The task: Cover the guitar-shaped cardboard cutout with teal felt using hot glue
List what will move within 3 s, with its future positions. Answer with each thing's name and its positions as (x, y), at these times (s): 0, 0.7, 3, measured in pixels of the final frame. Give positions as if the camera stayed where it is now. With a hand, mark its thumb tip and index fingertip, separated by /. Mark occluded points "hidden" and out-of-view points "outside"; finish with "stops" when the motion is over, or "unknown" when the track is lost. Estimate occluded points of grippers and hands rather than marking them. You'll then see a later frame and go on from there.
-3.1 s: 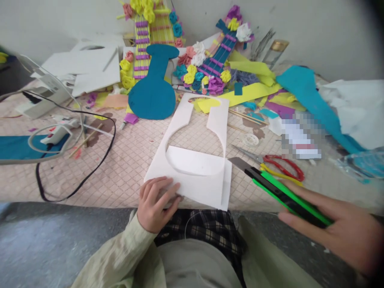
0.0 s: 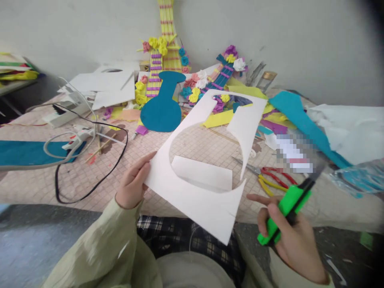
white foam board with guitar-shaped hole: (192, 202) (203, 199) (215, 166)
green and black utility knife: (291, 206) (255, 203) (242, 145)
left hand: (152, 164)/(154, 155) (177, 197)/(172, 174) unknown
right hand: (266, 205)/(269, 209) (236, 208)/(240, 207) (234, 153)/(236, 153)

